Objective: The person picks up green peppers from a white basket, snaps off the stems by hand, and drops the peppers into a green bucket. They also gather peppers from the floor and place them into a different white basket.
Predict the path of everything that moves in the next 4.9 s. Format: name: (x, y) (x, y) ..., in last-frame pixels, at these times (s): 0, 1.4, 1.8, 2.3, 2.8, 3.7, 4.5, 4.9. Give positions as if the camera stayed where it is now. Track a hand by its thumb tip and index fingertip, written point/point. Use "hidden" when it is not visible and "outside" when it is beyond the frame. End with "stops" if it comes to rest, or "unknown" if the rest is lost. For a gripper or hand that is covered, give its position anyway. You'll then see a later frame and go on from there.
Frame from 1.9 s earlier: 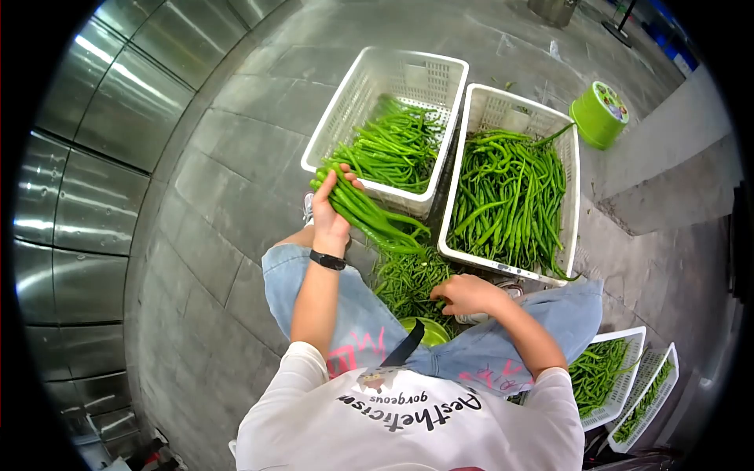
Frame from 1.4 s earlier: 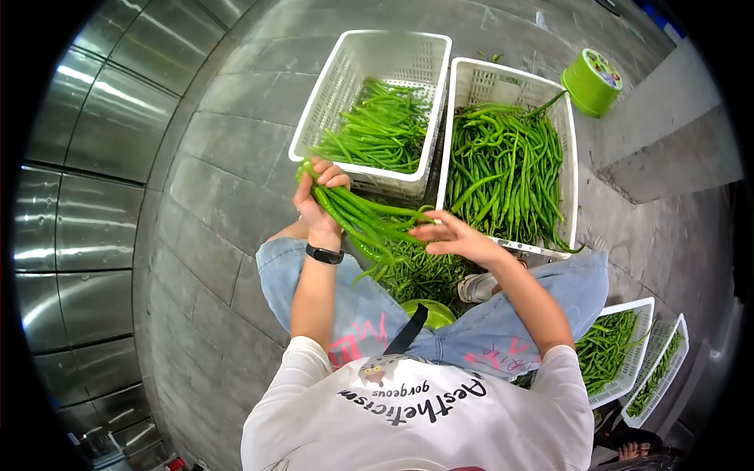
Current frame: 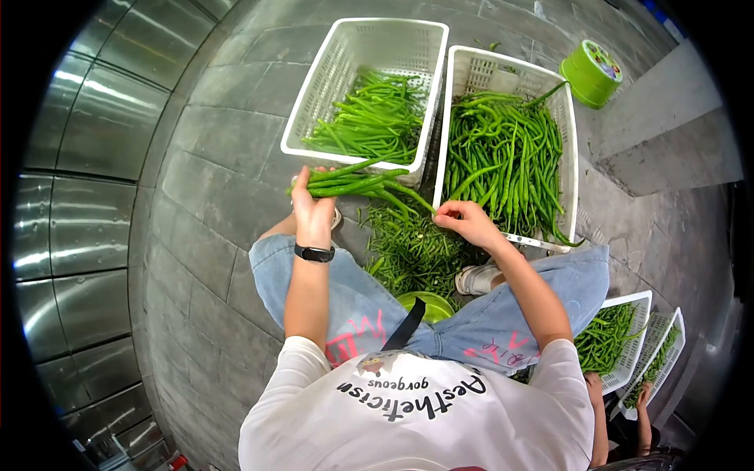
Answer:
bunch of long green peppers: (356, 184) (340, 131) hidden hidden hidden hidden hidden hidden
bunch of long green peppers: hidden hidden hidden hidden (499, 158) (434, 215) (427, 211) (429, 218)
left hand: (305, 167)/(308, 170) (355, 114)/(324, 103) (359, 99)/(346, 79) (371, 124)/(374, 103) (343, 144)/(342, 133) (436, 198)/(445, 192) (444, 223)/(448, 204) (448, 228)/(451, 213)
right hand: (436, 222)/(437, 219) (475, 175)/(470, 163) (473, 190)/(472, 191) (510, 195)/(507, 192) (521, 165)/(521, 147) (444, 192)/(444, 194) (458, 192)/(457, 205) (457, 191)/(455, 192)

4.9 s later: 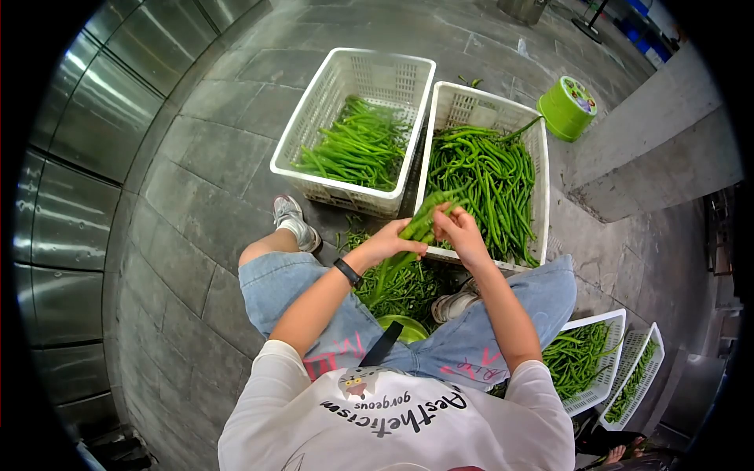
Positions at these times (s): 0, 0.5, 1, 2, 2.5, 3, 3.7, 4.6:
bunch of long green peppers: (410, 238) (406, 237) (401, 241) (389, 241) (385, 234) (409, 237) (391, 219) (369, 224)
left hand: (427, 247)/(430, 234) (425, 236)/(424, 230) (422, 238)/(422, 240) (402, 227)/(412, 235) (408, 225)/(403, 227) (427, 257)/(412, 231) (408, 224)/(403, 212) (372, 199)/(380, 186)
right hand: (437, 214)/(435, 214) (432, 221)/(428, 228) (466, 197)/(457, 197) (492, 192)/(486, 211) (419, 276)/(422, 259) (419, 232)/(417, 226) (467, 204)/(462, 219) (414, 249)/(415, 234)

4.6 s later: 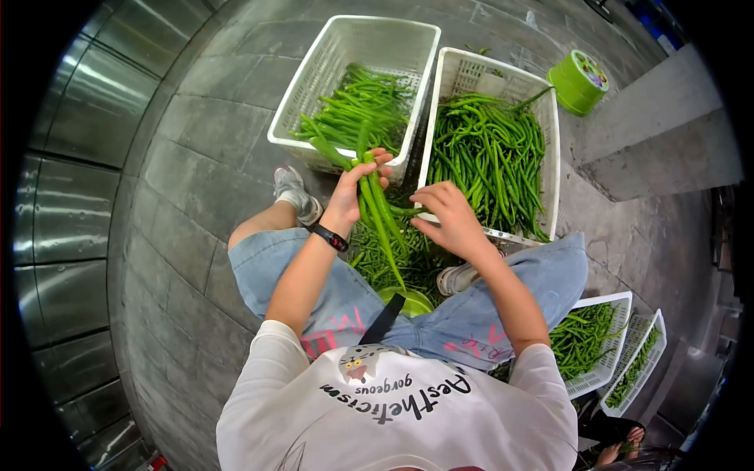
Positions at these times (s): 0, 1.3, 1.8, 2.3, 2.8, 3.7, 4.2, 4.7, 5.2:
bunch of long green peppers: (370, 191) (367, 193) (378, 201) (358, 178) (368, 172) (447, 205) (422, 103) (325, 86) (332, 114)
left hand: (373, 165)/(381, 151) (361, 165)/(365, 175) (376, 164)/(378, 174) (339, 147)/(345, 143) (370, 162)/(378, 143) (439, 229)/(437, 218) (363, 162)/(360, 165) (341, 204)/(338, 193) (345, 208)/(345, 189)
right hand: (419, 218)/(419, 201) (396, 218)/(402, 217) (396, 231)/(400, 227) (412, 246)/(420, 228) (400, 215)/(397, 221) (450, 179)/(446, 187) (431, 46)/(431, 50) (311, 89)/(319, 69) (357, 113)/(362, 115)

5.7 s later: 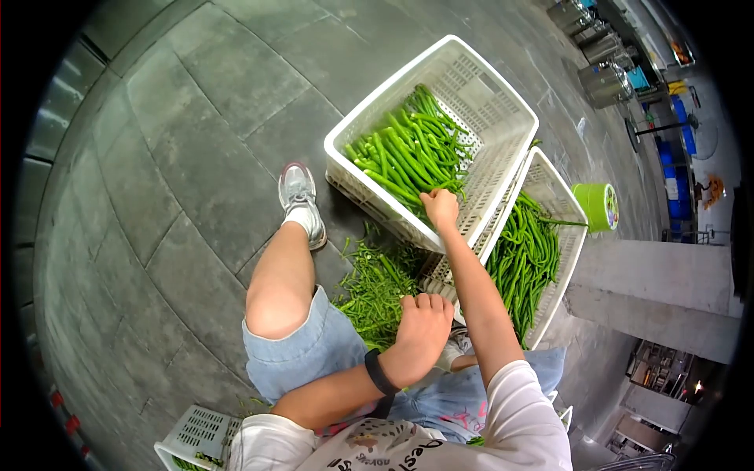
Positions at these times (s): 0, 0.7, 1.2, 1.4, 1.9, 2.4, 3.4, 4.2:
single long green pepper: hidden hidden hidden hidden hidden hidden (506, 337) (484, 356)
left hand: (433, 322)/(438, 304) (433, 326)/(440, 308) (433, 330)/(441, 311) (432, 331)/(440, 310) (419, 315)/(415, 292) (421, 318)/(425, 293) (514, 304)/(519, 304) (508, 357)/(503, 352)
right hand: (423, 197)/(429, 201) (425, 204)/(427, 202) (430, 207)/(427, 202) (437, 203)/(432, 199) (464, 319)/(464, 308) (496, 291)/(517, 286) (524, 338)/(523, 334) (521, 349)/(513, 348)

